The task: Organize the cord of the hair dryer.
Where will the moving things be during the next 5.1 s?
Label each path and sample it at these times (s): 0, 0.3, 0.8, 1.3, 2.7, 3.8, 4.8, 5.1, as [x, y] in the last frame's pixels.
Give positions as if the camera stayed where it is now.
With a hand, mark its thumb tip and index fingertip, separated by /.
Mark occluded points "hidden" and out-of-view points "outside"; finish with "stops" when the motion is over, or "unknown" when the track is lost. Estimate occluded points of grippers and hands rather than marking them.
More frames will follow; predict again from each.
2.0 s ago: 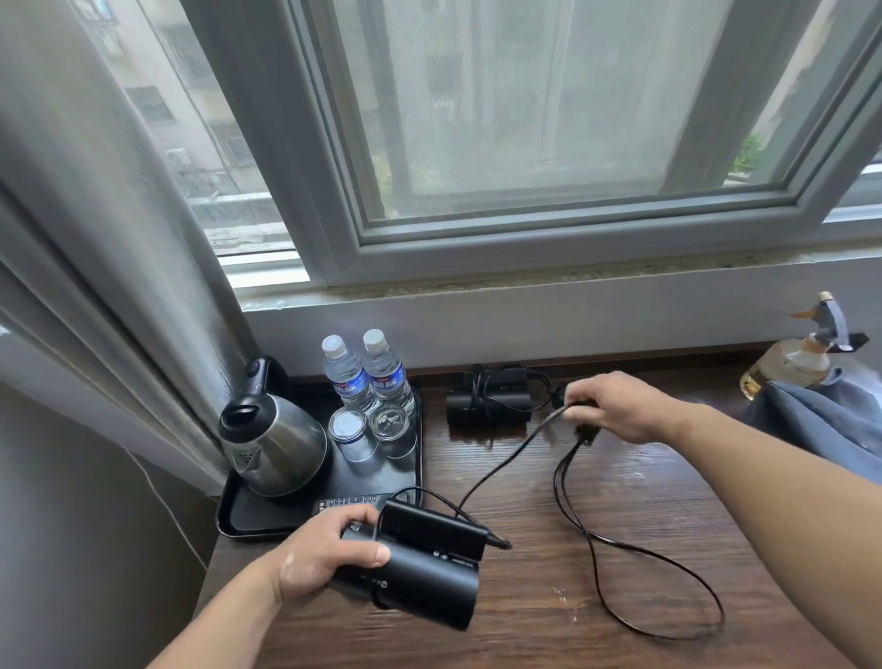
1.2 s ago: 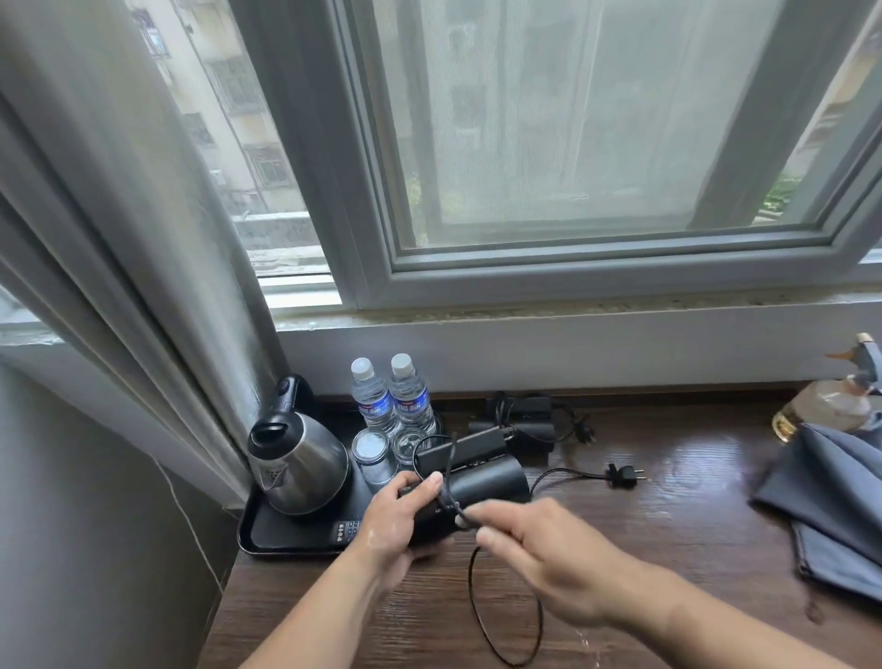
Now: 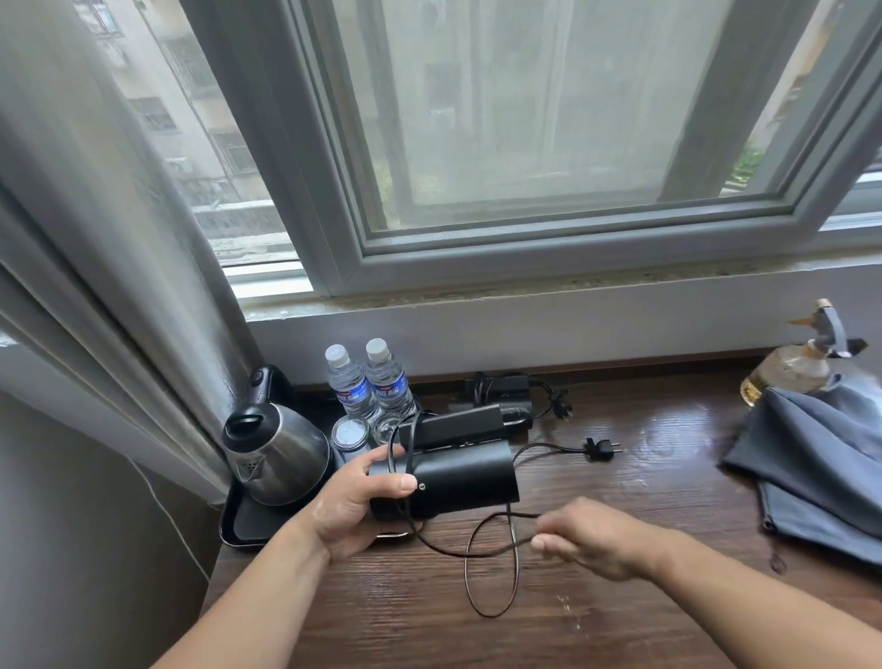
black hair dryer with cord: [449, 466] [460, 512] [468, 560] [451, 516] [461, 453] [469, 559] [454, 469] [468, 452]
left hand: [422, 498]/[427, 462] [422, 530]/[442, 488] [418, 566]/[444, 518] [431, 540]/[421, 505] [450, 487]/[429, 458] [425, 571]/[430, 518] [450, 499]/[427, 480] [449, 475]/[440, 469]
right hand: [529, 538]/[557, 545] [536, 488]/[554, 485] [551, 441]/[559, 434] [515, 429]/[548, 429] [473, 549]/[462, 521] [545, 443]/[556, 444] [513, 455]/[498, 471] [462, 528]/[447, 531]

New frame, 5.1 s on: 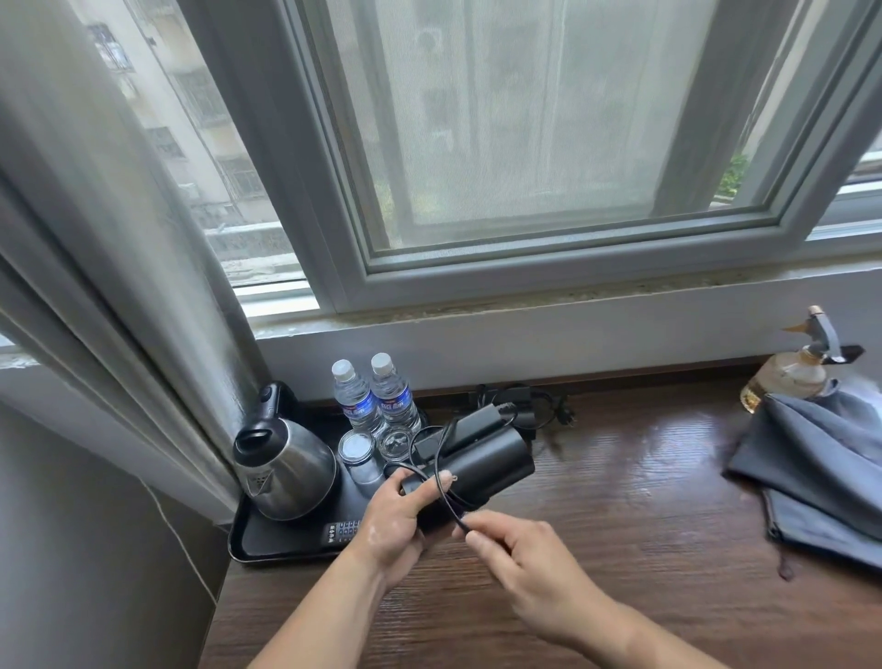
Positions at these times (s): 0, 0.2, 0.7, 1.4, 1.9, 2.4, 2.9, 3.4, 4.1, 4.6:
black hair dryer with cord: [471, 461] [464, 460] [474, 461] [462, 479] [478, 562] [460, 539] [460, 536] [469, 545] [481, 490] [510, 497]
left hand: [454, 483]/[445, 479] [447, 485]/[437, 478] [453, 488]/[449, 478] [433, 514]/[425, 464] [434, 574]/[441, 514] [434, 566]/[417, 513] [436, 571]/[423, 519] [440, 572]/[431, 526] [487, 521]/[453, 501] [507, 534]/[478, 511]
right hand: [467, 534]/[453, 537] [476, 531]/[458, 541] [472, 549]/[459, 555] [529, 563]/[552, 581] [574, 501]/[601, 494] [561, 447]/[562, 456] [564, 426]/[558, 440] [563, 426]/[557, 442] [502, 520]/[488, 518] [512, 549]/[501, 528]

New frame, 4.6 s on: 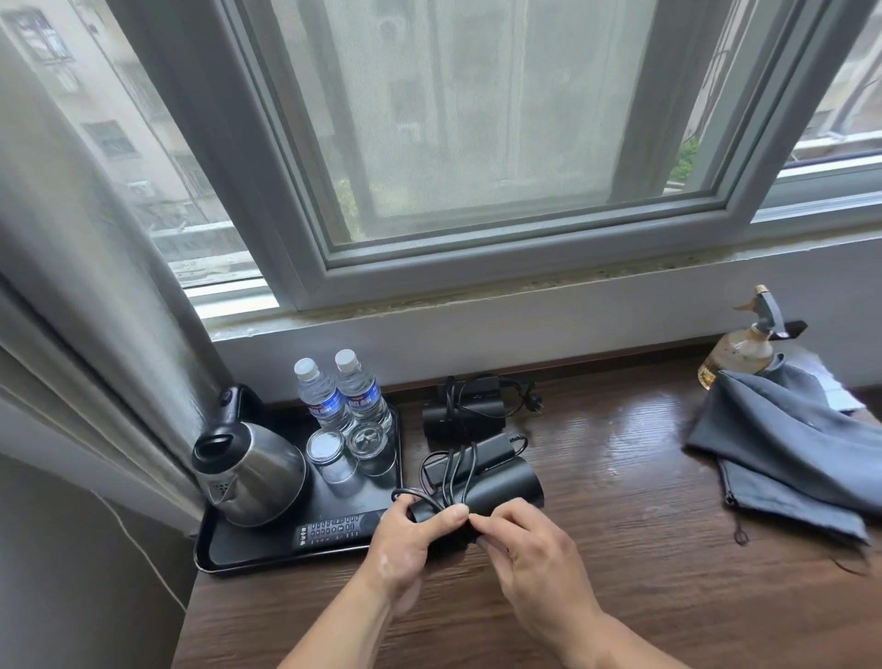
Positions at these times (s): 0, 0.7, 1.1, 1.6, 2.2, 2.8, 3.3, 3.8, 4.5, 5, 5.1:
black hair dryer with cord: [477, 486] [513, 484] [497, 464] stops
left hand: [474, 522]/[447, 502] [503, 512]/[478, 500] [483, 475]/[446, 480] [469, 445]/[443, 460] [427, 465]/[449, 474] [455, 444]/[432, 463] [464, 441]/[461, 464] [453, 488]/[453, 464] [477, 490]/[464, 459] [468, 488]/[457, 466] [467, 489]/[453, 470]
right hand: [480, 537]/[468, 517] [511, 593]/[507, 524] [496, 527]/[499, 470] [493, 521]/[500, 465] [503, 532]/[497, 481] [492, 521]/[497, 506] [493, 504]/[497, 498] [495, 502]/[497, 496] [514, 522]/[511, 505] [512, 505]/[515, 487] [511, 504]/[518, 485]

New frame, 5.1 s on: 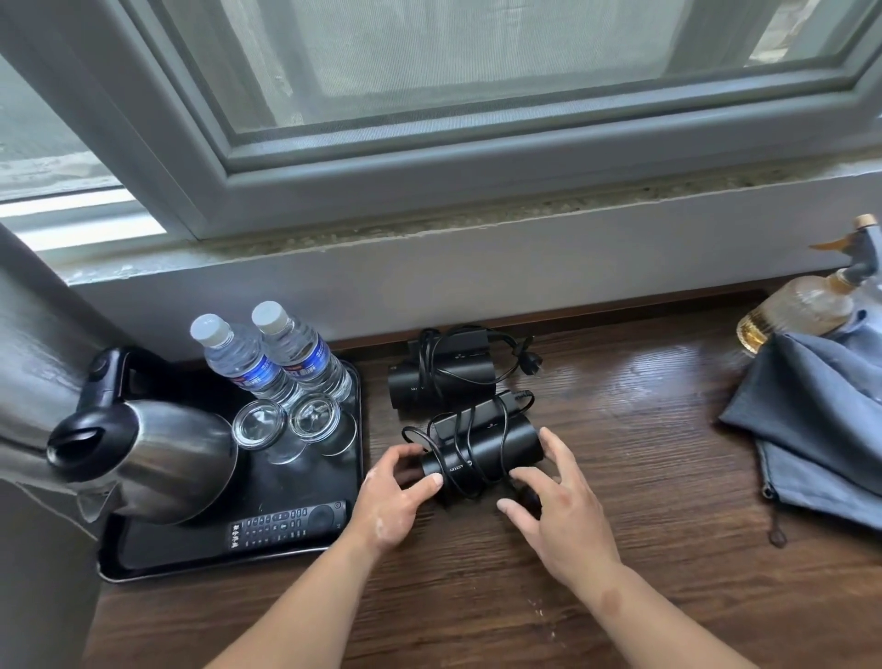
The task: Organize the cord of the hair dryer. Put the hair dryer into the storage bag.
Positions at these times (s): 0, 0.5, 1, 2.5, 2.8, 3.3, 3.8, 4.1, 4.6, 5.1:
gray drawstring bag with gold lettering: [813, 400] [813, 400] [813, 400] [790, 402] [740, 425] [637, 473] [634, 479] [633, 474] [664, 494] [665, 480]
left hand: [443, 484]/[426, 456] [425, 492]/[412, 468] [520, 507]/[511, 472] [801, 316]/[827, 305] [696, 337]/[716, 326] [623, 420]/[586, 385] [657, 558]/[624, 515] [673, 613]/[633, 524] [588, 553]/[606, 526] [476, 526]/[459, 526]
right hand: [500, 503]/[509, 476] [510, 504]/[527, 478] [721, 601]/[746, 575] outside outside [736, 653]/[734, 627] outside/[830, 638] [772, 638]/[764, 609] [678, 668]/[681, 637] [634, 551]/[625, 533]

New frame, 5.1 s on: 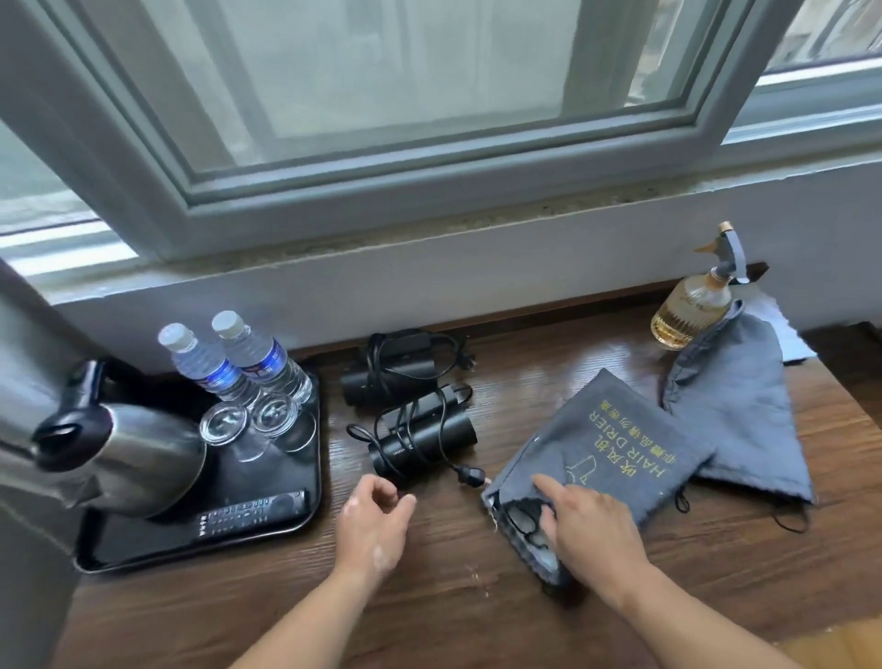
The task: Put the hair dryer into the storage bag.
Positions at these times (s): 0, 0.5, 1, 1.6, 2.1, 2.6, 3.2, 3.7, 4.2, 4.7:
black hair dryer with cord: [422, 435] [420, 433] [426, 433] [408, 444] [405, 504] [471, 546] [459, 507] [460, 503] [469, 505] [499, 530]
gray drawstring bag with gold lettering: [599, 462] [594, 455] [592, 458] [598, 461] [602, 462] [604, 454] [601, 444] [601, 445] [607, 444] [613, 442]
left hand: [412, 498]/[397, 498] [418, 470]/[367, 431] [428, 479]/[383, 440] [398, 489]/[367, 463] [375, 567]/[369, 511] [434, 600]/[442, 525] [434, 560]/[423, 514] [444, 557]/[427, 519] [456, 556]/[434, 511] [471, 579]/[456, 521]
right hand: [548, 511]/[542, 497] [535, 487]/[550, 487] [542, 485]/[552, 485] [542, 486]/[564, 501] [537, 474]/[562, 496] [545, 475]/[569, 491] [577, 511]/[546, 483] [577, 531]/[552, 495] [568, 510]/[551, 473] [541, 455]/[559, 474]

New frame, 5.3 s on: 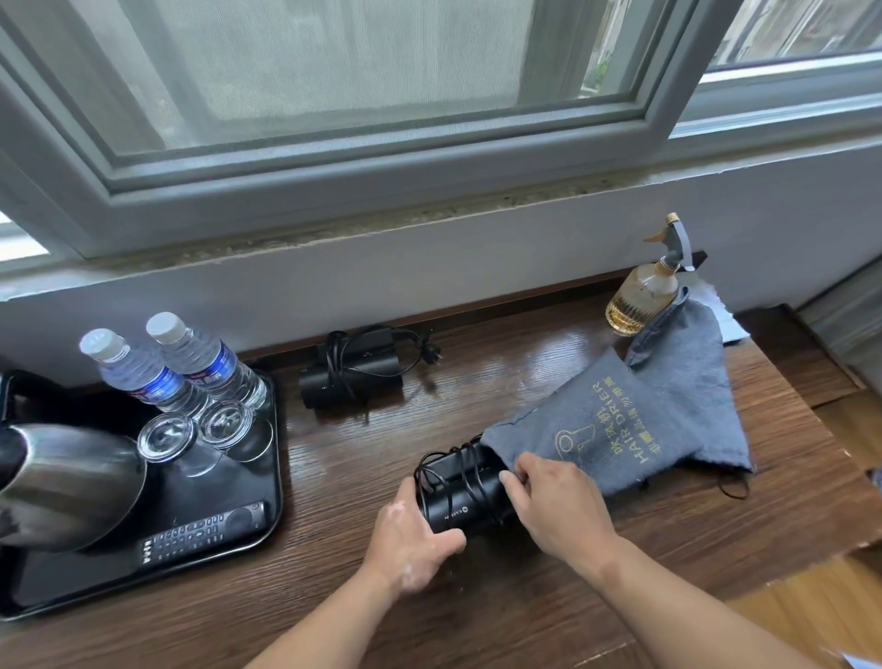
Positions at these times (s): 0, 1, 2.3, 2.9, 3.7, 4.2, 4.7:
gray drawstring bag with gold lettering: [595, 432] [584, 448] [532, 411] [541, 414] [544, 418] [536, 417] [537, 407]
left hand: [462, 541]/[438, 493] [461, 536]/[440, 491] [470, 515]/[440, 482] [471, 509]/[440, 484] [506, 501]/[465, 482] [445, 538]/[468, 503] [423, 459]/[427, 435]
right hand: [503, 472]/[529, 490] [482, 446]/[499, 437] [475, 486]/[493, 467] [499, 509]/[508, 505] [513, 515]/[515, 508] [452, 542]/[499, 494] [478, 520]/[506, 502]

